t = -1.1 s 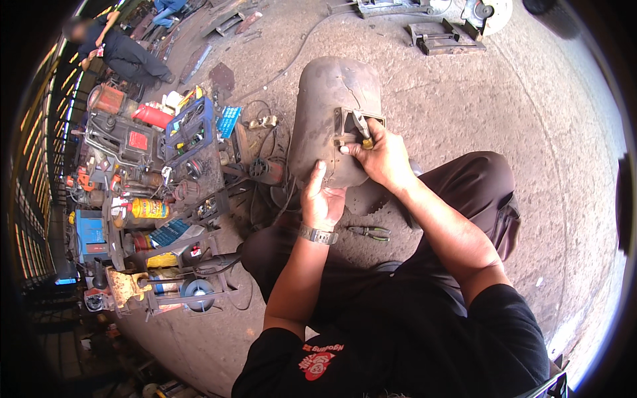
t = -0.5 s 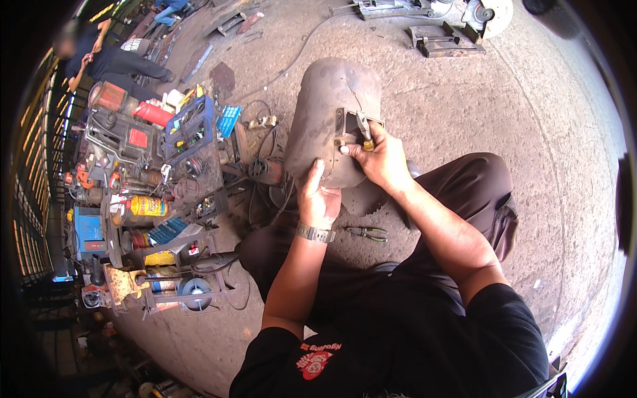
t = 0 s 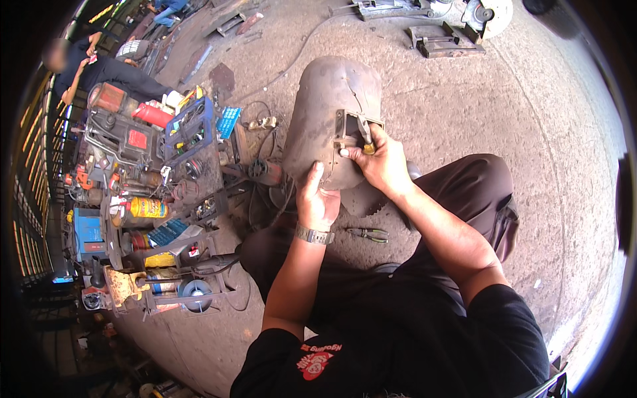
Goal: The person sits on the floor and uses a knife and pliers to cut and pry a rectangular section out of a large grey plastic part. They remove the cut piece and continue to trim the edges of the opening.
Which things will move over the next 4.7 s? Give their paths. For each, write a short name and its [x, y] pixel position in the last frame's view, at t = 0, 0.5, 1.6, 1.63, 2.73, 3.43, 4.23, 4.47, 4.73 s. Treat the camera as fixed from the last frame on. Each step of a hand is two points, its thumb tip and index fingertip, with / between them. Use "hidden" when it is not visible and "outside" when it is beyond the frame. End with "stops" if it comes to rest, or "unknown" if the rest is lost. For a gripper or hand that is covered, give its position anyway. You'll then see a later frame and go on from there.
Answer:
grey plastic welding mask: [333, 122] [333, 121] [329, 121] [329, 121] [329, 123] [330, 136] [331, 132] [327, 144] [330, 163]
left hand: [316, 164]/[322, 146] [318, 165]/[318, 146] [318, 167]/[310, 145] [318, 167]/[310, 145] [318, 167]/[311, 145] [321, 163]/[324, 148] [322, 163]/[323, 146] [329, 165]/[333, 154] [329, 165]/[337, 161]
right hand: [345, 152]/[355, 134] [345, 152]/[355, 135] [343, 152]/[354, 136] [343, 152]/[354, 136] [344, 152]/[353, 138] [347, 150]/[356, 140] [350, 152]/[356, 140] [355, 152]/[363, 142] [357, 161]/[361, 154]

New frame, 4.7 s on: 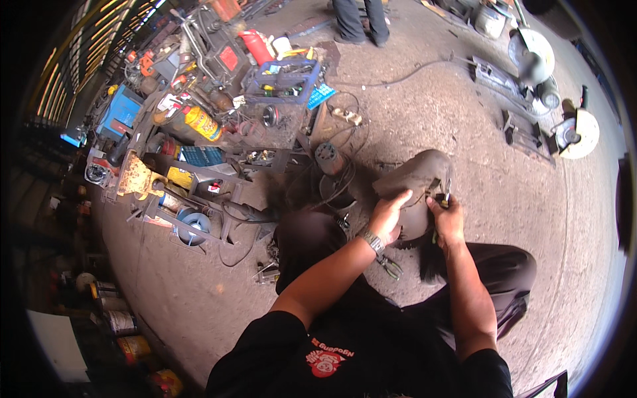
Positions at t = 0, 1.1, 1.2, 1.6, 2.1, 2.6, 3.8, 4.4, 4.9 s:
grey plastic welding mask: [415, 189] [401, 188] [401, 191] [404, 188] [428, 168] [424, 204] [431, 230] stops
yellow-handled pliers: [445, 197] [433, 208] [431, 209] [436, 210] [449, 198] [422, 205] [455, 201] [447, 194] [439, 198]
bent silver wire: hidden hidden hidden hidden hidden [390, 163] [402, 187] [409, 207] [420, 204]
left hand: [410, 189]/[415, 190] [304, 69]/[301, 63] [298, 70]/[296, 64] [299, 55]/[294, 59] [335, 81]/[333, 77] [355, 129]/[359, 123] [373, 150]/[380, 143] [392, 171]/[398, 169] [410, 185]/[416, 177]
right hand: [428, 199]/[433, 196] [415, 214]/[420, 212] [413, 217]/[419, 214] [417, 212]/[425, 211] [430, 197]/[436, 195] [411, 216]/[423, 207] [443, 194]/[444, 187] [432, 199]/[436, 192] [421, 205]/[420, 197]

